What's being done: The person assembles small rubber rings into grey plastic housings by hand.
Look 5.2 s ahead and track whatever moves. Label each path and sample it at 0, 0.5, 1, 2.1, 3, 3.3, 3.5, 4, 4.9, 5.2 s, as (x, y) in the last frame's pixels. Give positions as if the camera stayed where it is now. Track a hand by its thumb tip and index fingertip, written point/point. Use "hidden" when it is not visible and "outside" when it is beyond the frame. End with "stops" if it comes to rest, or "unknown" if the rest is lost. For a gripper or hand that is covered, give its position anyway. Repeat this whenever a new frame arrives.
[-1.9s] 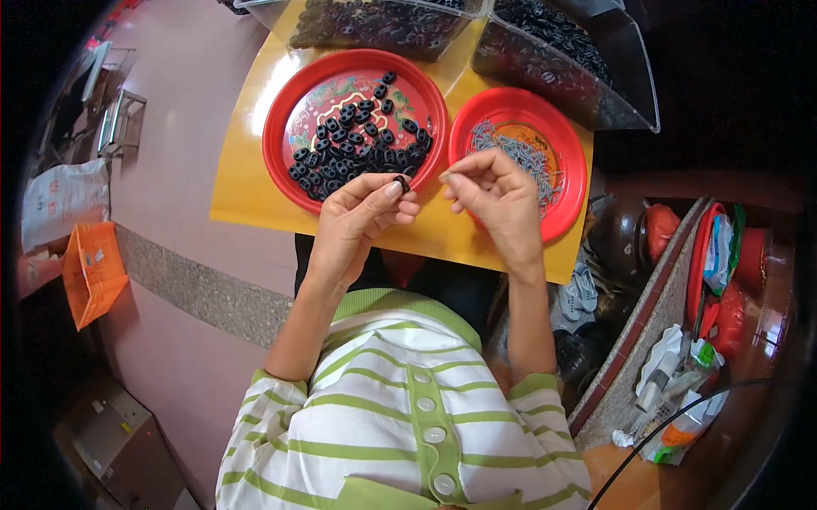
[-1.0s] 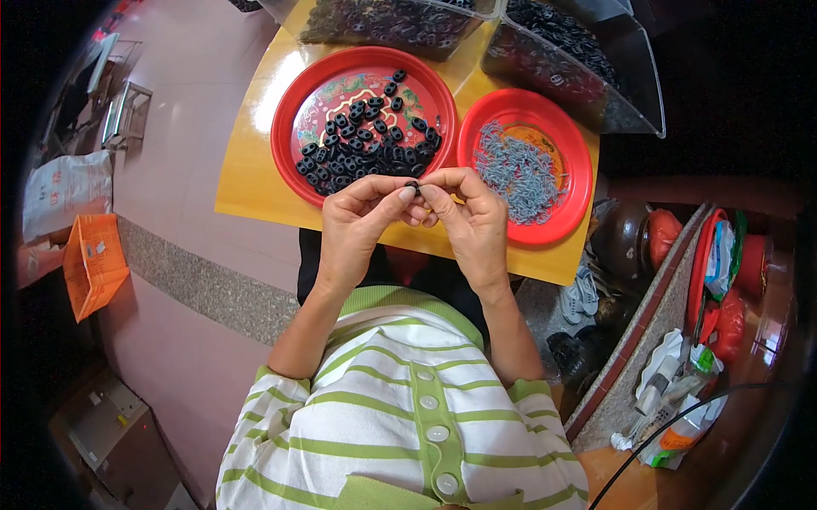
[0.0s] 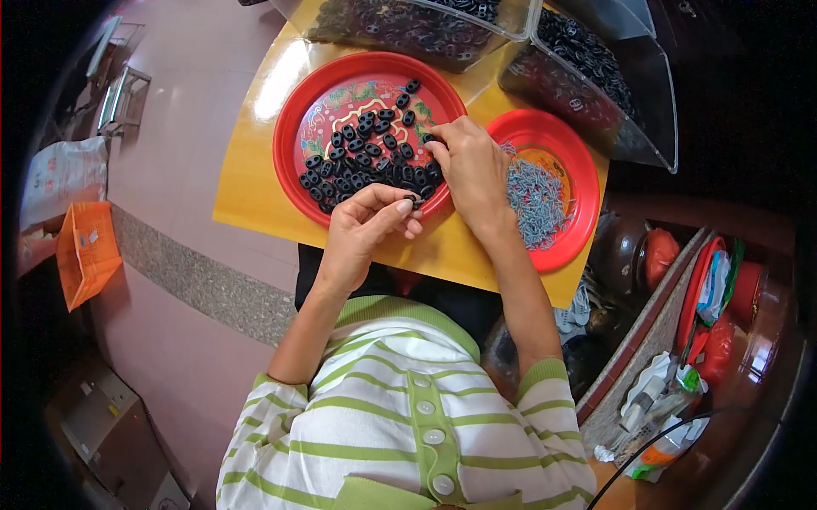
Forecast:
small black plastic insert: (412, 201) (403, 193) (417, 199) (422, 199) (420, 197) (427, 199) (427, 197) (429, 196) (443, 202) hidden
black oval plastic housing: (429, 138) (429, 159) (437, 190) (437, 196) (433, 193) (433, 195) (433, 195) (434, 195) (447, 201) (561, 121)
left hand: (404, 202)/(412, 199) (394, 194)/(405, 186) (409, 200)/(419, 192) (415, 203)/(423, 196) (412, 201)/(421, 195) (419, 203)/(427, 198) (418, 200)/(428, 197) (415, 195)/(428, 184) (430, 205)/(438, 185) (379, 165)/(383, 148)
right hand: (433, 144)/(439, 132) (432, 169)/(440, 160) (454, 201)/(455, 187) (449, 205)/(443, 189) (443, 201)/(438, 190) (444, 204)/(441, 190) (444, 206)/(443, 188) (433, 218)/(447, 191) (446, 213)/(448, 198) (566, 133)/(572, 119)

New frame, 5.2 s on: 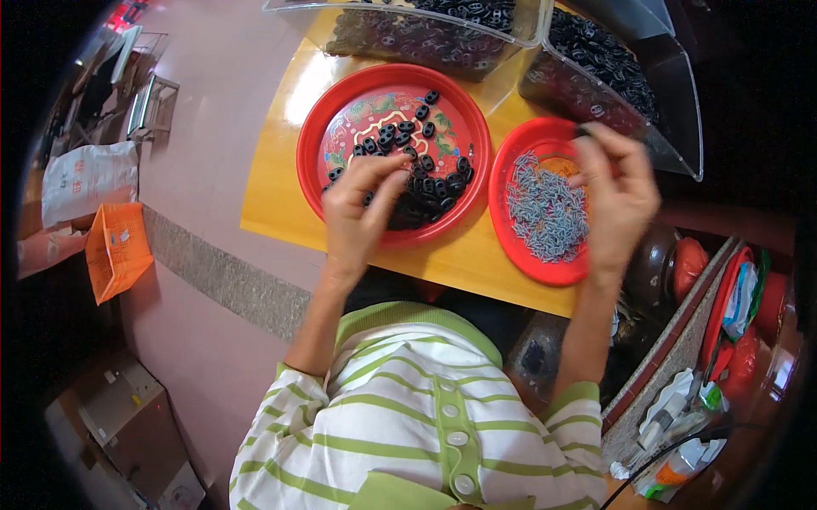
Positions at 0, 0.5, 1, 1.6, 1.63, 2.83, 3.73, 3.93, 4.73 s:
small black plastic insert: hidden hidden hidden (423, 177) (421, 181) (453, 207) (468, 216) (463, 208) (462, 215)
small grey metal spring: hidden hidden hidden (545, 158) (545, 157) (492, 207) (477, 219) hidden hidden
left hand: (400, 177)/(403, 160) (395, 178)/(392, 169) (410, 181)/(410, 165) (414, 176)/(416, 175) (412, 178)/(416, 179) (437, 202)/(449, 200) (454, 214)/(469, 209) (450, 208)/(463, 198) (451, 212)/(462, 190)
right hand: (587, 142)/(593, 127) (635, 141)/(637, 134) (534, 168)/(541, 155) (556, 165)/(554, 160) (557, 163)/(554, 159) (500, 215)/(496, 208) (494, 228)/(490, 220) (482, 230)/(482, 222) (478, 240)/(485, 231)

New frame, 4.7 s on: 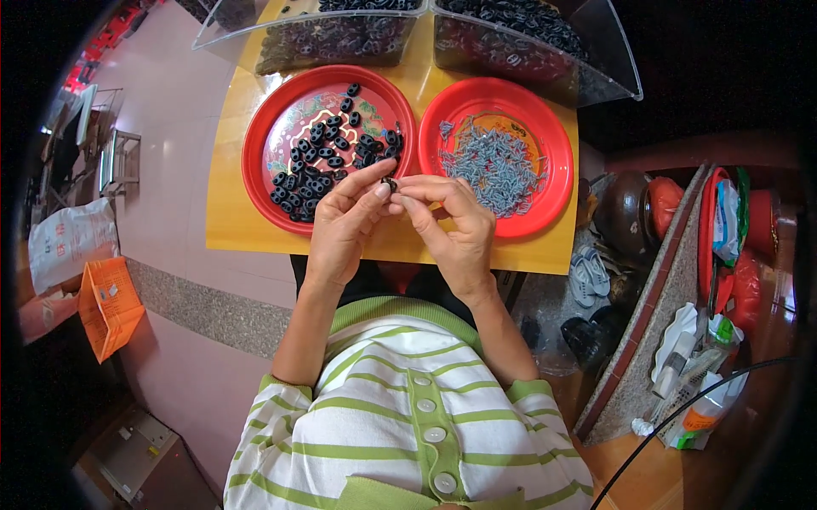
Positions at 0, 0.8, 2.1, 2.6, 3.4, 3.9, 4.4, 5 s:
small black plastic insert: (389, 185) (385, 187) (392, 193) (392, 193) (388, 194) (366, 197) (357, 185) (349, 177)
small grey metal spring: hidden hidden (399, 193) (399, 192) (381, 194) (370, 196) hidden hidden
left hand: (380, 185)/(389, 165) (374, 185)/(385, 177) (382, 196)/(393, 188) (380, 195)/(392, 188) (380, 198)/(391, 192) (361, 200)/(371, 196) (350, 187)/(359, 182) (343, 180)/(353, 173)
right hand: (409, 204)/(411, 193) (409, 204)/(409, 195) (415, 194)/(409, 186) (413, 192)/(407, 184) (407, 192)/(403, 183) (384, 196)/(379, 188) (384, 149)/(387, 136) (385, 161)/(389, 156)

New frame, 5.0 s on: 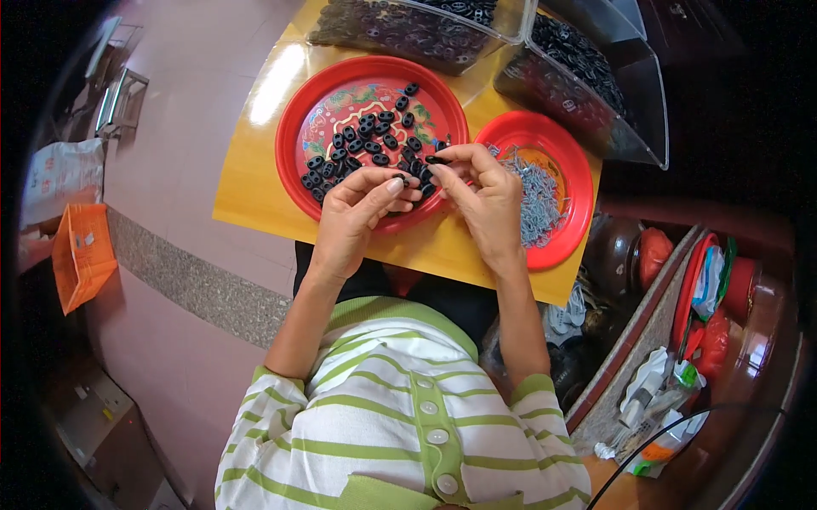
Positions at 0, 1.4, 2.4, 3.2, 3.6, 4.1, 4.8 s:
small black plastic insert: (400, 180) (434, 195) (438, 200) (434, 198) (436, 200) (437, 201) (438, 206)
black oval plastic housing: (437, 159) (461, 197) (459, 193) (456, 198) (455, 201) (451, 201) (443, 203)
left hand: (394, 182)/(404, 177) (428, 199)/(437, 190) (432, 201)/(444, 189) (429, 201)/(433, 197) (432, 203)/(435, 201) (434, 205)/(436, 200) (431, 210)/(438, 207)
right hand: (438, 172)/(441, 168) (476, 205)/(472, 191) (464, 202)/(462, 183) (463, 213)/(460, 185) (461, 212)/(456, 185) (457, 211)/(459, 193) (455, 214)/(451, 196)

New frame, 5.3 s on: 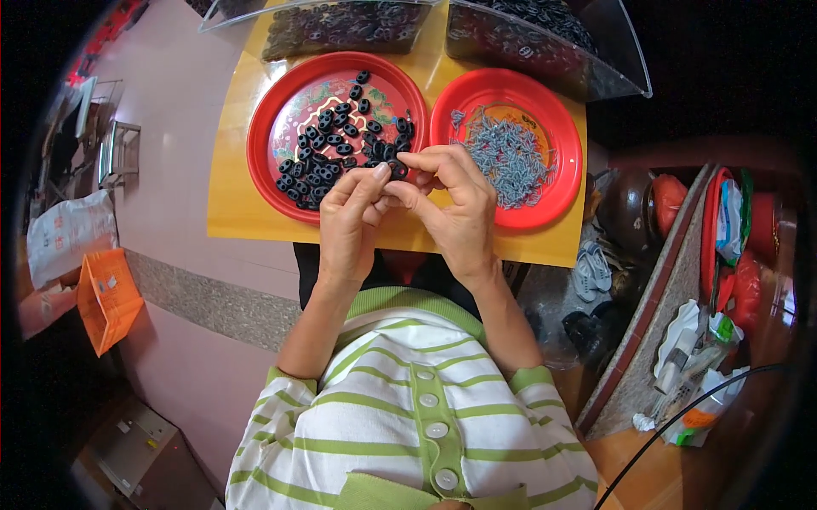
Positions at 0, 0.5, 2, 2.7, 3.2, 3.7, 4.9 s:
small black plastic insert: hidden hidden hidden hidden hidden (391, 190) (391, 256)
left hand: (375, 174)/(386, 174) (394, 179)/(399, 155) (365, 153)/(372, 139) (361, 171)/(355, 161) (369, 175)/(375, 170) (379, 192)/(389, 188) (379, 262)/(393, 252)
right hand: (399, 189)/(410, 158) (409, 190)/(416, 164) (572, 33)/(574, 25) (490, 110)/(498, 111) (506, 105)/(506, 101) (508, 140)/(508, 138) (407, 251)/(408, 245)

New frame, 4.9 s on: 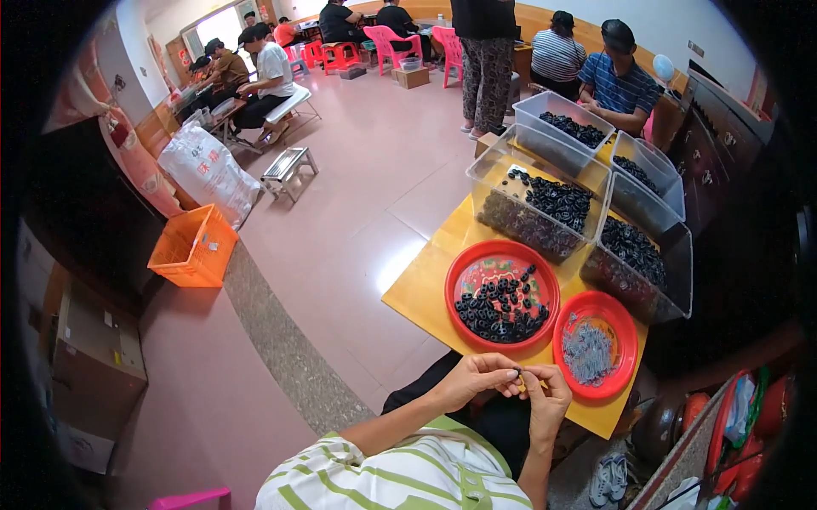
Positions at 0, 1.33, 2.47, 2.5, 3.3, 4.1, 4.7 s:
small black plastic insert: (517, 372) (510, 334) (513, 352) (513, 354) (511, 343) (505, 342) (500, 336)
small grey metal spring: hidden (515, 334) (517, 353) (517, 355) (516, 344) (511, 343) (506, 337)
left hand: (511, 372)/(519, 371) (504, 332)/(510, 334) (508, 350)/(512, 353) (509, 353)/(513, 356) (507, 342)/(512, 347) (501, 341)/(507, 346) (496, 335)/(500, 340)
right hand: (527, 374)/(528, 371) (523, 338)/(524, 334) (535, 311)/(538, 308) (535, 309)/(538, 306) (523, 306)/(528, 303) (504, 292)/(506, 284) (519, 281)/(515, 280)

